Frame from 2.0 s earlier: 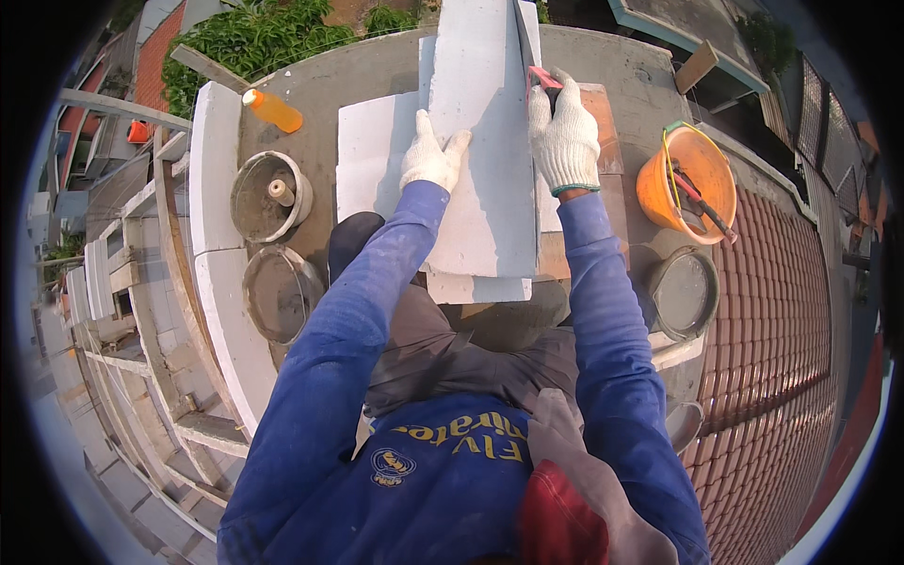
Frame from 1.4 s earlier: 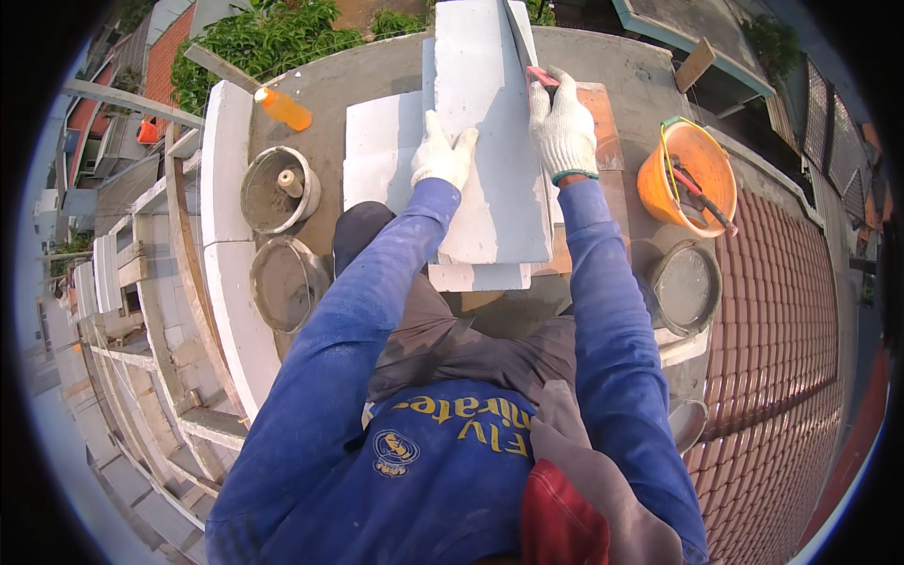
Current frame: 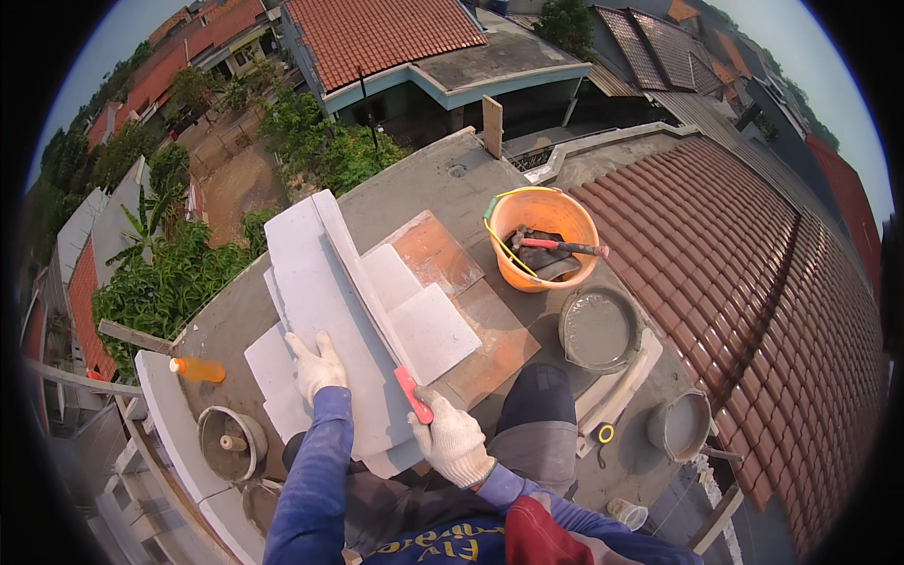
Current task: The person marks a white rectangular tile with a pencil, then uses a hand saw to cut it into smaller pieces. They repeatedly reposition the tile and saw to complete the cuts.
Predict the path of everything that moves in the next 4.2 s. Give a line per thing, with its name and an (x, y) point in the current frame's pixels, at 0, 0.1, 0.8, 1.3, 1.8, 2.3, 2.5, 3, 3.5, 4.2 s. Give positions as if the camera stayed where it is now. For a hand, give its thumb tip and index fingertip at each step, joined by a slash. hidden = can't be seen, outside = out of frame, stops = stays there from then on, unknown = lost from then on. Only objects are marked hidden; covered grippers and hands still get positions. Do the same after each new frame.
hand saw with red handle: (371, 314) (344, 270) (321, 230) (350, 264) (378, 290) (384, 324) (333, 254) (352, 288) (388, 331) (344, 273)
left hand: (320, 335)/(287, 335) (321, 334)/(288, 336) (328, 328)/(296, 338) (334, 324)/(303, 333) (338, 323)/(306, 330) (336, 327)/(303, 336) stops
right hand: (405, 410)/(411, 380) (364, 339)/(373, 312) (349, 280)/(359, 258) (386, 296)/(397, 271) (439, 340)/(449, 314) (438, 388)/(445, 359) (365, 287)/(378, 265) (392, 334)/(404, 307) (439, 394)/(449, 365) (381, 320)/(392, 293)

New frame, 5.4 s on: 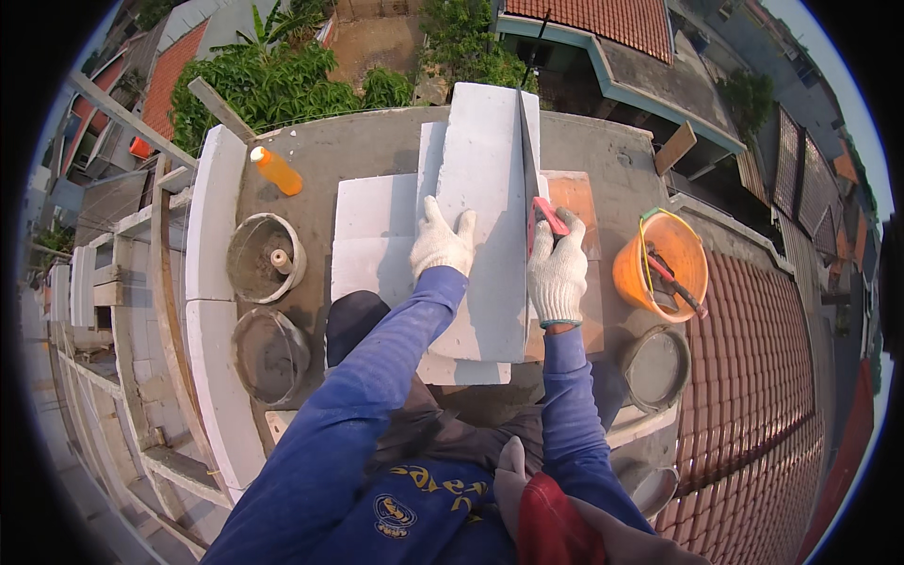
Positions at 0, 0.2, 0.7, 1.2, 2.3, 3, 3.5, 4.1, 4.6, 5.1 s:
hand saw with red handle: (531, 169) (528, 148) (527, 129) (529, 169) (534, 232) (527, 142) (532, 233) (532, 249) (529, 242) (523, 283)
left hand: (469, 212)/(425, 201) (467, 212)/(423, 200) (466, 213)/(424, 201) (468, 213)/(426, 201) (467, 214)/(425, 200) (467, 213)/(425, 200) (468, 213)/(425, 200) (467, 209)/(423, 196) (458, 208)/(414, 194) (453, 203)/(409, 189)
right hand: (543, 229)/(561, 218) (541, 199)/(559, 189) (535, 169)/(552, 162) (543, 224)/(561, 214) (545, 314)/(567, 293) (540, 180)/(557, 174) (544, 311)/(566, 292) (536, 353)/(560, 334) (511, 377)/(534, 359) (497, 403)/(521, 385)

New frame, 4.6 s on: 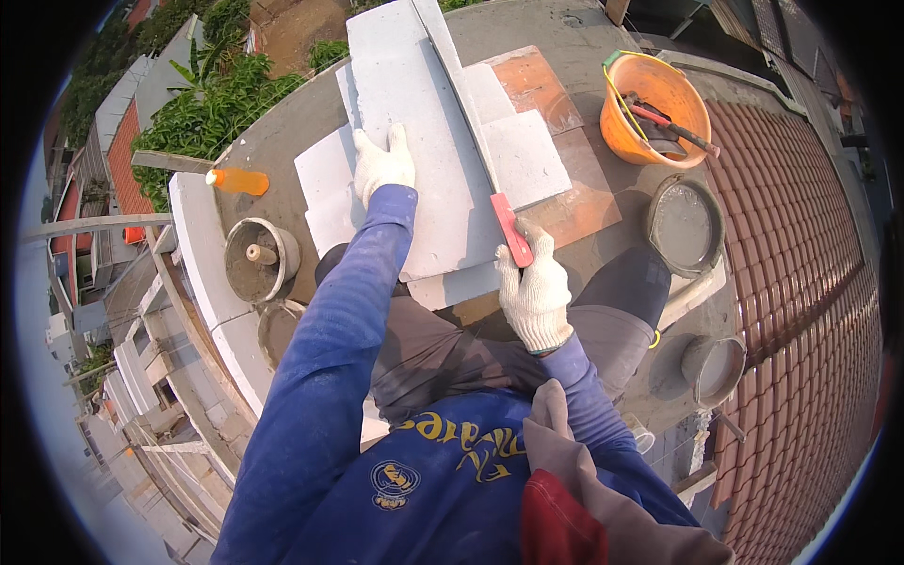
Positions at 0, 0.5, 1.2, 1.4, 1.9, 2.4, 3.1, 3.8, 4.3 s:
hand saw with red handle: (470, 127) (484, 171) (473, 136) (465, 111) (442, 54) (445, 52) (435, 32) (443, 48) (436, 36)
right hand: (508, 275)/(528, 249) (504, 309)/(523, 281) (499, 261)/(520, 232) (490, 230)/(511, 199) (455, 125)/(474, 102) (453, 113)/(475, 96) (441, 81)/(461, 65) (448, 111)/(470, 90) (440, 85)/(460, 70)

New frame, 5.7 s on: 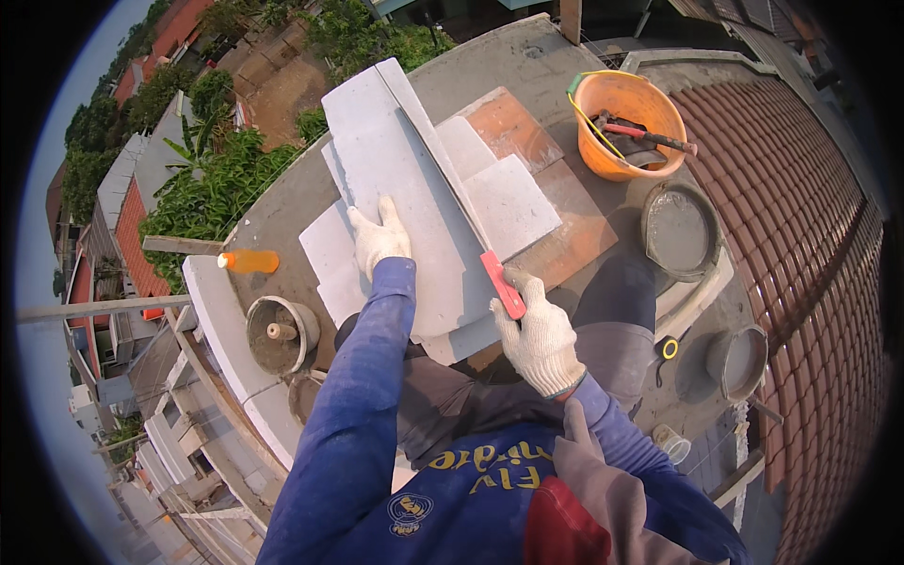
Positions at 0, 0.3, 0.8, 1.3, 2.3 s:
hand saw with red handle: (458, 195) (418, 127) (452, 185) (476, 227) (415, 129)
right hand: (491, 299)/(506, 265) (436, 185)/(450, 164) (486, 277)/(502, 245) (512, 328)/(529, 294) (444, 194)/(461, 169)

